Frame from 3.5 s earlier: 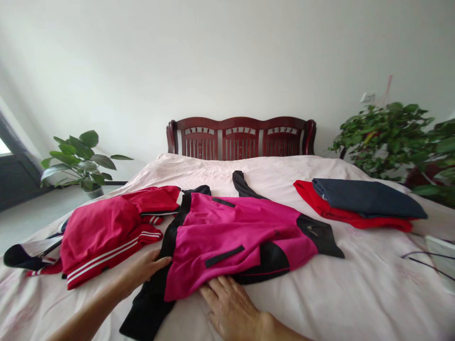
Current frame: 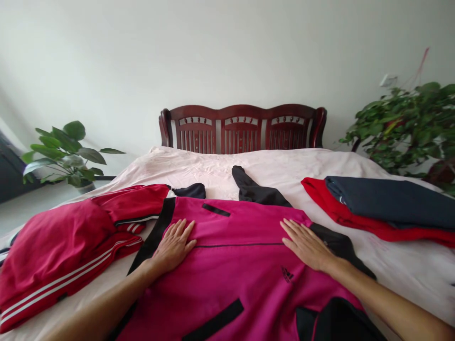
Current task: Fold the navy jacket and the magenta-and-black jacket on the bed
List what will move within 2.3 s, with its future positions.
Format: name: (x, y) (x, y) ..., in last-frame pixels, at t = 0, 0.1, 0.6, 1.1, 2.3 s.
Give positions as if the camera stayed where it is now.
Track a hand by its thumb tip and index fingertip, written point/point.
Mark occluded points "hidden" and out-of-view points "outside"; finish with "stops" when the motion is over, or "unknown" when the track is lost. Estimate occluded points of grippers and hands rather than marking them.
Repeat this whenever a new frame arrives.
left hand: (196, 240)/(196, 223) (193, 240)/(192, 223) (184, 295)/(190, 265) outside/(187, 329) outside
right hand: (284, 242)/(278, 226) (298, 240)/(289, 226) (311, 306)/(316, 310) outside outside

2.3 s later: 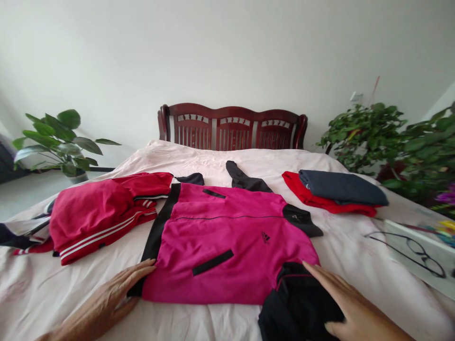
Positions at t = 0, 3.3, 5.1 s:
magenta-and-black jacket: (229, 237) (224, 228) (227, 220)
left hand: (134, 291)/(154, 266) (147, 223)/(143, 224) (168, 217)/(159, 211)
right hand: (336, 320)/(305, 265) (243, 220)/(238, 218) (295, 232)/(292, 227)

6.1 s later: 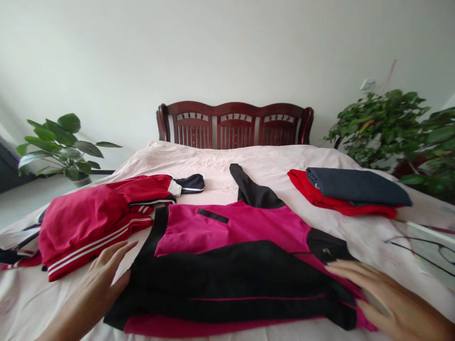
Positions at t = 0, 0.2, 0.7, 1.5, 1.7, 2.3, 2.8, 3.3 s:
magenta-and-black jacket: (238, 258) (235, 256) (235, 256) (235, 256) (235, 256) (235, 256) (229, 248) (229, 251)
left hand: (139, 268)/(141, 244) (180, 273)/(194, 262) (175, 314)/(179, 308) (162, 270)/(170, 253) (174, 256)/(179, 251) (190, 209)/(190, 212) (171, 215)/(179, 205) unknown
right hand: (350, 293)/(327, 270) (271, 274)/(256, 246) (261, 254)/(257, 235) (274, 261)/(267, 247) (271, 246)/(266, 236) (251, 194)/(247, 196) (238, 197)/(239, 198) (243, 189)/(245, 188)

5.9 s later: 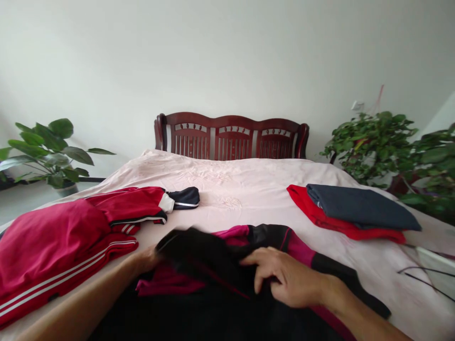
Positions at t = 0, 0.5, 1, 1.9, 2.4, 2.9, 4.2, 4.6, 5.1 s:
magenta-and-black jacket: (231, 289) (232, 290) (231, 286) (228, 288) (228, 286) (225, 283) (230, 293) (233, 291) (234, 304)
left hand: (190, 234)/(198, 246) (181, 273)/(181, 274) (169, 242)/(169, 245) (168, 242)/(160, 244) (151, 240)/(153, 236) unknown
right hand: (281, 284)/(259, 290) (279, 238)/(265, 231) (248, 234)/(249, 237) (314, 267)/(300, 267) (252, 238)/(251, 234) (293, 241)/(284, 238) (242, 245)/(237, 227) (240, 249)/(236, 231) (227, 271)/(229, 246)

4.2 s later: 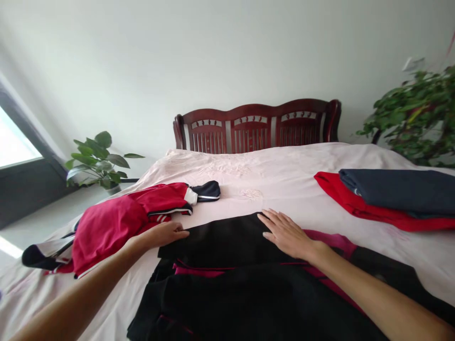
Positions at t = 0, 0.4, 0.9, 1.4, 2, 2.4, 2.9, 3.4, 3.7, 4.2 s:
magenta-and-black jacket: (256, 278) (258, 276) (260, 288) (260, 288) (260, 288) (260, 288) (254, 282) (253, 275) stops
left hand: (189, 231)/(182, 236) (185, 238)/(179, 236) (202, 262)/(205, 240) (163, 287)/(176, 261) (141, 338)/(168, 320) (131, 323)/(153, 305) (170, 240)/(170, 237) (169, 250)/(172, 246) (167, 249)/(173, 247) (172, 242)/(177, 243)
right hand: (265, 233)/(259, 216) (264, 238)/(258, 221) (251, 257)/(252, 234) (333, 282)/(325, 258) outside outside (304, 243)/(293, 226) (275, 213)/(281, 213) (272, 216)/(270, 216) (268, 216)/(267, 222)

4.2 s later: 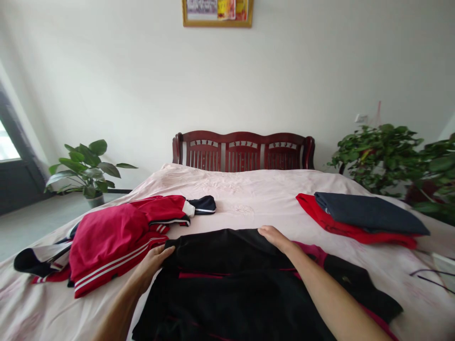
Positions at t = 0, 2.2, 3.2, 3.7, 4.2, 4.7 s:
magenta-and-black jacket: (245, 282) (264, 290) (300, 304) (302, 304) (301, 294) (291, 299)
left hand: (179, 246)/(180, 250) (179, 261)/(176, 264) (278, 291)/(279, 268) (315, 329)/(306, 288) (312, 322)/(308, 288) (253, 274)/(255, 260)
right hand: (259, 229)/(258, 234) (220, 242)/(222, 229) (277, 243)/(266, 241) (235, 229)/(236, 224) (234, 230)/(238, 228) (265, 232)/(262, 223)

